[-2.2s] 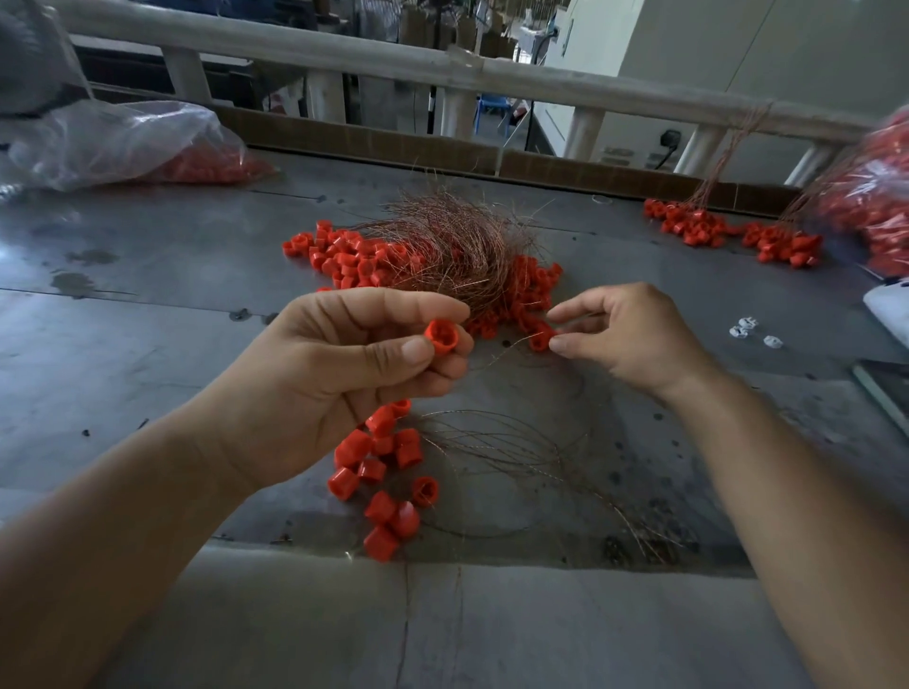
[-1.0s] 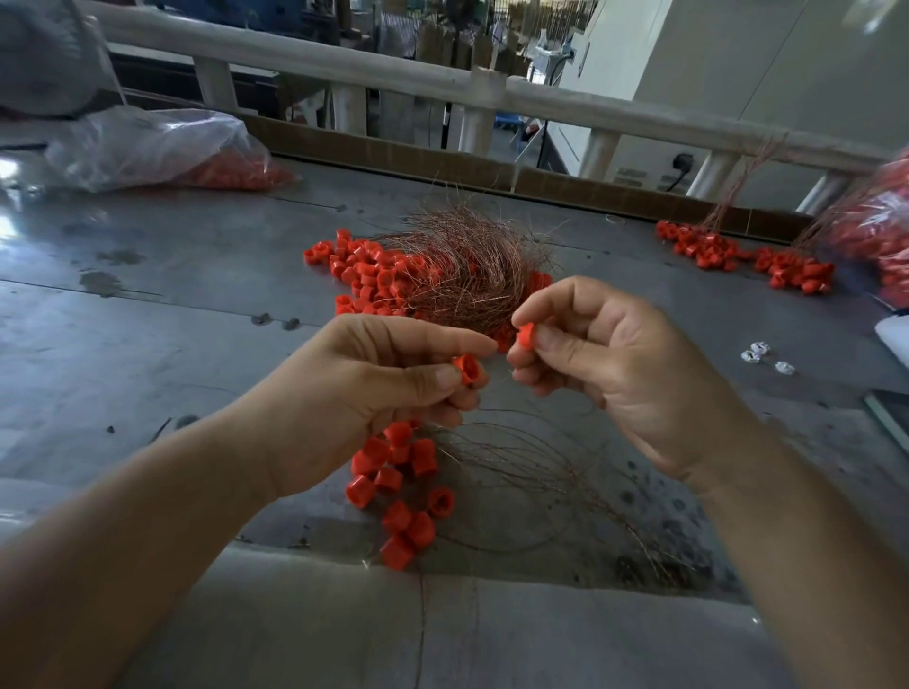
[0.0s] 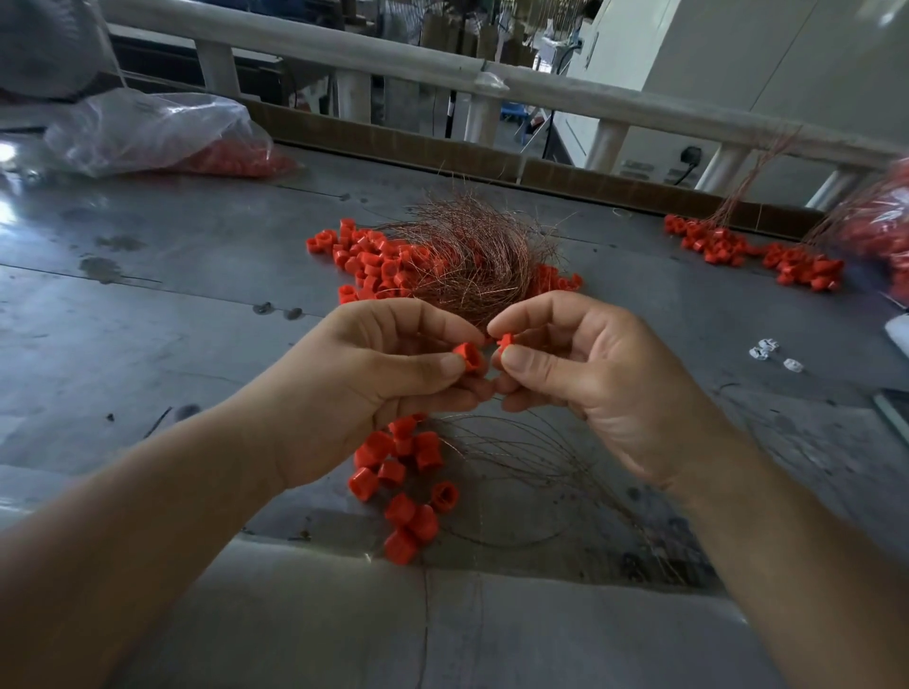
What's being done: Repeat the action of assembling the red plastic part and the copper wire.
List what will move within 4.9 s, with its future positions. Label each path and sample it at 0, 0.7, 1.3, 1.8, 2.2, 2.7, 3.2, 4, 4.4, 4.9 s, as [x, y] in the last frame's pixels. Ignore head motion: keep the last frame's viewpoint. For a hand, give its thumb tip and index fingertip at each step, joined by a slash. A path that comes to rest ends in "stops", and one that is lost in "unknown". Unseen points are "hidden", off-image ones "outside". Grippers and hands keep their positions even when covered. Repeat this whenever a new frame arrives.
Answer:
red plastic cap: [469, 357] [462, 357] [468, 365] [470, 370] [474, 369] [490, 389] [487, 387] [491, 353] [485, 361] [452, 312]
small red plastic insert: [506, 344] [474, 355] [477, 363] [478, 371] hidden hidden hidden hidden hidden hidden
thin copper wire: [480, 554] [480, 541] [480, 530] [481, 523] [481, 523] [486, 527] [481, 520] [477, 488] [474, 487] [480, 482]
left hand: [461, 381]/[492, 362] [461, 379]/[476, 353] [463, 386]/[481, 366] [469, 397]/[494, 376] [473, 398]/[488, 371] [483, 407]/[498, 341] [505, 423]/[517, 310] [478, 371]/[487, 303] [475, 368]/[494, 312] [452, 331]/[482, 292]
right hand: [498, 364]/[486, 335] [458, 374]/[455, 342] [462, 381]/[461, 344] [466, 377]/[466, 340] [463, 378]/[471, 329] [465, 400]/[443, 373] [468, 396]/[459, 384] [488, 354]/[449, 320] [483, 343]/[452, 347] [487, 370]/[464, 357]

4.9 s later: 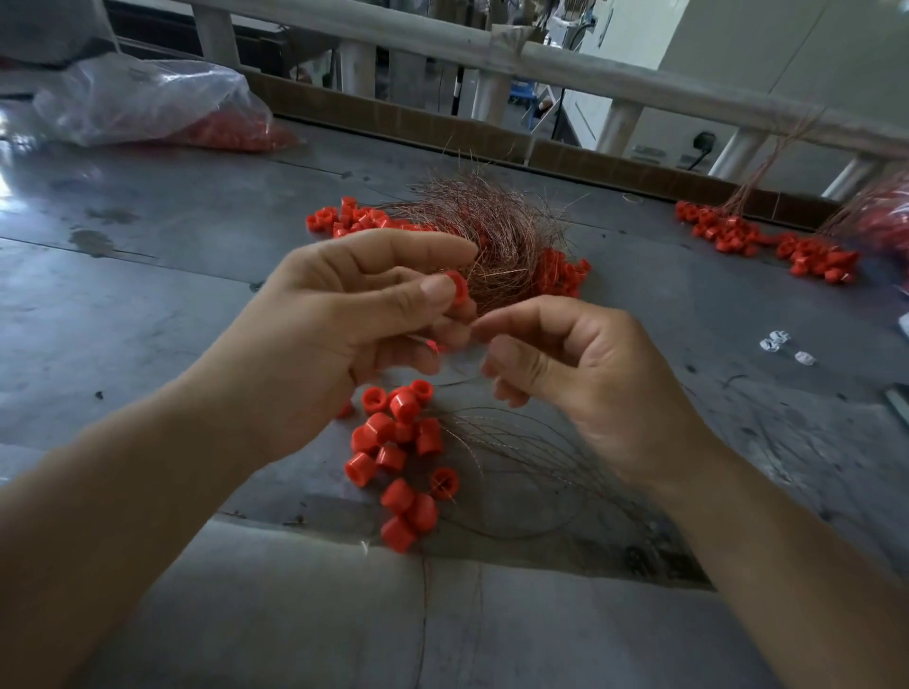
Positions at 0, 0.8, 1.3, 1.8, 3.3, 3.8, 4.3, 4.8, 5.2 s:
thin copper wire: [480, 469] [481, 503] [475, 509] [475, 509] hidden hidden hidden hidden hidden
red plastic cap: hidden hidden hidden [297, 223] [450, 316] [469, 317] [463, 322] [467, 322] [463, 308]
thin copper wire: hidden hidden hidden hidden [640, 300] [516, 311] [501, 316] [488, 326] [494, 320]
left hand: [453, 309]/[486, 269] [346, 278]/[362, 264] [360, 299]/[355, 289] [306, 208]/[305, 208] [497, 337]/[480, 318] [494, 362]/[497, 287] [486, 366]/[506, 312] [496, 366]/[486, 316] [492, 388]/[499, 298]
right hand: [489, 351]/[466, 338] [461, 434]/[450, 433] [447, 394]/[450, 393] [463, 361]/[456, 365] [791, 150]/[784, 140] [513, 306]/[524, 298] [502, 317]/[507, 311] [483, 328]/[488, 334] [492, 323]/[490, 332]

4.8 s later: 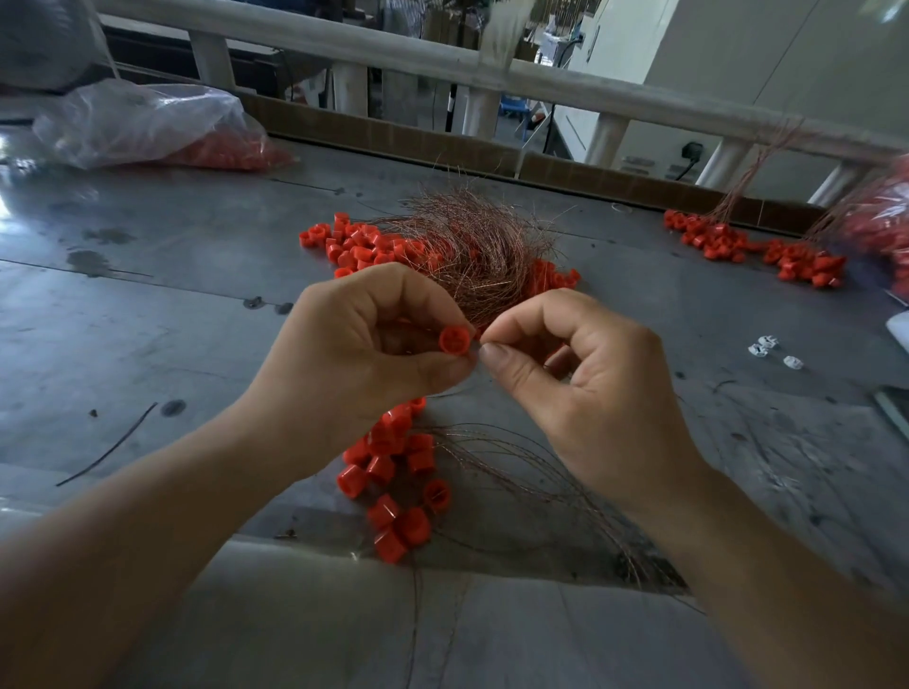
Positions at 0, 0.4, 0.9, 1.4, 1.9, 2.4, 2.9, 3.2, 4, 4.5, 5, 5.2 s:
red plastic cap: [454, 340] [451, 327] [468, 322] [467, 320] [464, 330] [472, 363] [469, 363] [471, 363] [466, 349] [464, 354] [471, 368] [471, 365]
thin copper wire: [476, 342] [481, 337] [495, 333] [493, 337] [473, 520] [469, 563] [465, 578] [465, 571] [465, 566] [471, 564] [469, 580] [467, 576]
small red plastic insert: hidden hidden hidden hidden hidden hidden [608, 302] [534, 317] [488, 341] [467, 354] [472, 372] [473, 369]
left hand: [482, 383]/[473, 334] [479, 405]/[485, 316] [442, 351]/[487, 290] [444, 358]/[488, 308] [475, 361]/[490, 323] [457, 393]/[495, 362] [472, 398]/[495, 360] [456, 388]/[496, 362] [457, 375]/[479, 353] [456, 380]/[473, 352] [462, 398]/[487, 381] [460, 396]/[490, 371]
right hand: [472, 344]/[476, 351] [481, 339]/[478, 349] [492, 333]/[493, 340] [484, 336]/[487, 356] [540, 307]/[527, 355] [582, 325]/[576, 315] [584, 316]/[597, 293] [542, 323]/[523, 301] [485, 366]/[476, 309] [458, 376]/[451, 332] [453, 387]/[454, 353] [452, 386]/[460, 338]

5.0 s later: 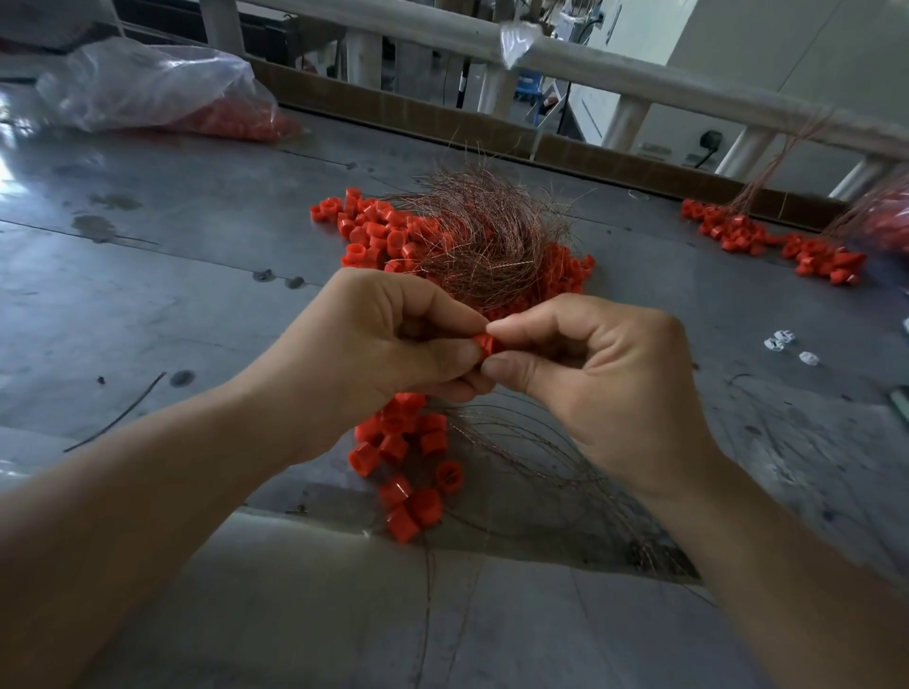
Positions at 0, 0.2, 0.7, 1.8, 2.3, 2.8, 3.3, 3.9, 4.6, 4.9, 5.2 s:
red plastic cap: [483, 345] [483, 342] [487, 347] hidden [438, 316] [415, 361] [395, 399] [400, 392] hidden hidden hidden
thin copper wire: [481, 554] [480, 550] [483, 547] hidden [488, 469] [538, 448] [577, 432] [600, 448] hidden hidden hidden
red plastic cap: hidden hidden hidden hidden hidden hidden hidden hidden [385, 241] [397, 251] [410, 262]
left hand: [480, 371]/[505, 355] [478, 368]/[509, 344] [481, 375]/[523, 345] [506, 379]/[530, 282] [437, 301]/[485, 239] [429, 330]/[446, 304] [374, 293]/[385, 295] [377, 299]/[386, 281] [396, 250]/[404, 229] [412, 272]/[421, 251] [418, 283]/[436, 250]
right hand: [468, 361]/[472, 325] [469, 358]/[479, 309] [477, 360]/[484, 315] [453, 375]/[462, 372] [492, 334]/[475, 332] [507, 352]/[525, 350] [494, 406]/[503, 408] [641, 216]/[627, 270] [647, 249]/[641, 242] [552, 322]/[523, 284] [542, 310]/[533, 294]

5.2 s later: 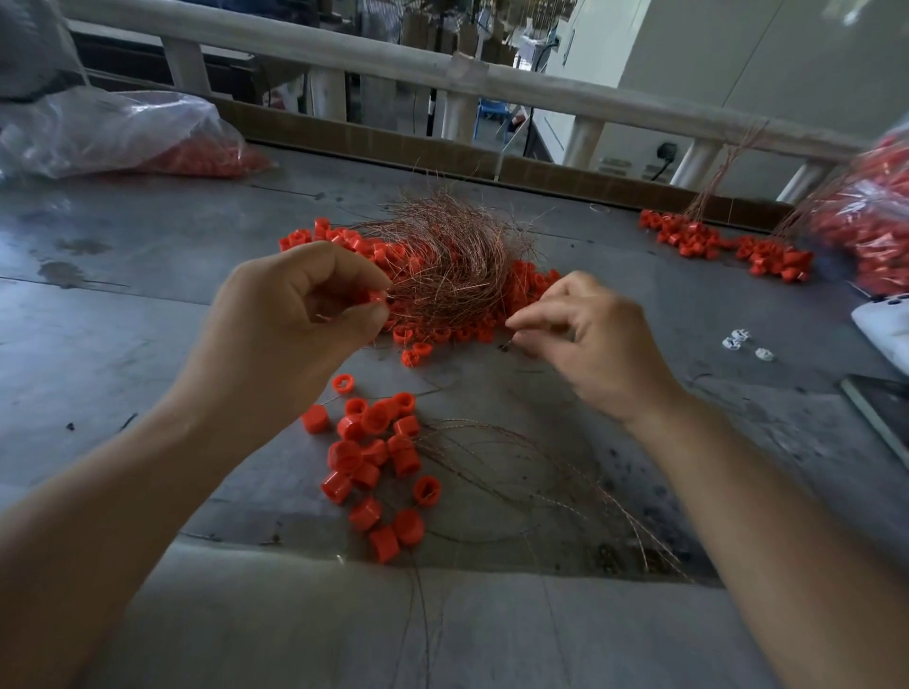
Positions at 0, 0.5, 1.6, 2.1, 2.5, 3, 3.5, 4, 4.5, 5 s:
red plastic cap: [376, 297] hidden [419, 342] [430, 344] [436, 345] [454, 323] [451, 328] [453, 338] stops
thin copper wire: hidden [513, 303] [497, 321] [477, 335] [464, 345] [485, 333] [483, 335] [481, 352] [467, 512] [466, 511]
left hand: [387, 315]/[400, 286] [439, 361]/[459, 293] [437, 382]/[440, 320] [453, 387]/[461, 340] [475, 414]/[462, 338] [438, 353]/[469, 303] [449, 353]/[464, 313] [446, 371]/[472, 326] [456, 379]/[474, 334] [459, 383]/[475, 334]
right hand: [511, 331]/[501, 316] [533, 300]/[511, 286] [507, 313]/[494, 314] [476, 337]/[484, 345] [460, 359]/[469, 372] [486, 337]/[496, 357] [490, 337]/[494, 357] [470, 360]/[474, 376] [506, 314]/[510, 321] [545, 328]/[539, 311]

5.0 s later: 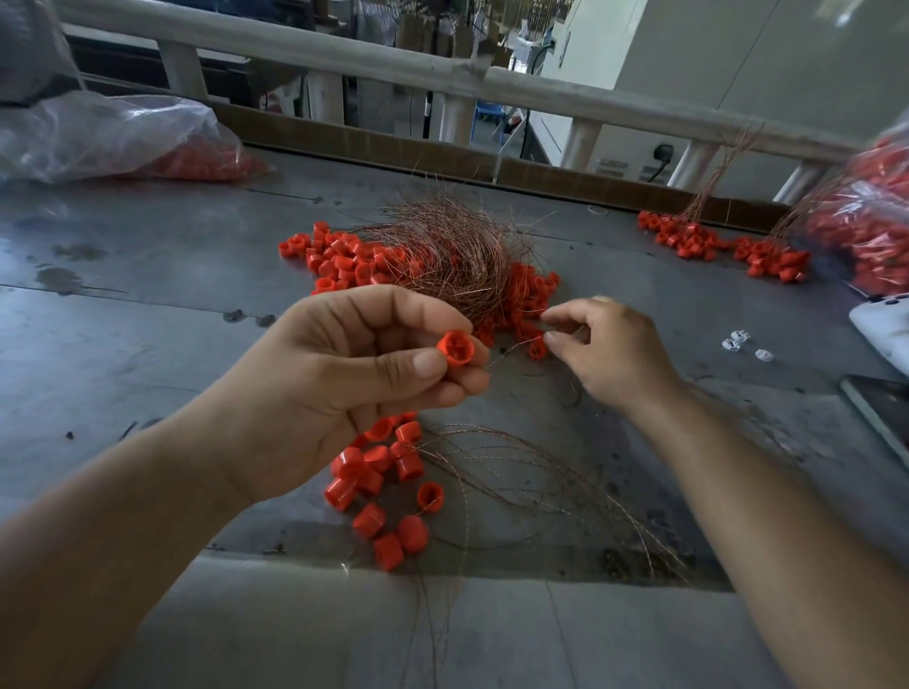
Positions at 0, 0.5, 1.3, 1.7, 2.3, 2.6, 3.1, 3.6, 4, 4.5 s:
red plastic cap: [456, 348] [455, 354] [442, 354] [437, 361] [447, 369] [450, 377] [457, 401] [460, 402] [458, 408] [414, 345]
thin copper wire: [466, 519] hidden hidden hidden hidden hidden hidden hidden [462, 496] [464, 505]
small red plastic insert: hidden [567, 294] [472, 345] [450, 357] [454, 367] [456, 375] hidden hidden hidden hidden
left hand: [458, 391]/[473, 341] [447, 390]/[472, 352] [432, 381]/[469, 348] [437, 386]/[476, 349] [445, 387]/[483, 339] [446, 401]/[486, 360] [442, 424]/[483, 357] [489, 443]/[492, 320] [483, 442]/[508, 313] [417, 336]/[441, 260]
right hand: [543, 330]/[537, 314] [547, 313]/[566, 285] [472, 370]/[456, 323] [444, 373]/[434, 332] [441, 377]/[438, 327] [437, 391]/[440, 359] [434, 426]/[417, 363] [435, 416]/[435, 404] [439, 422]/[441, 412] [449, 383]/[442, 373]

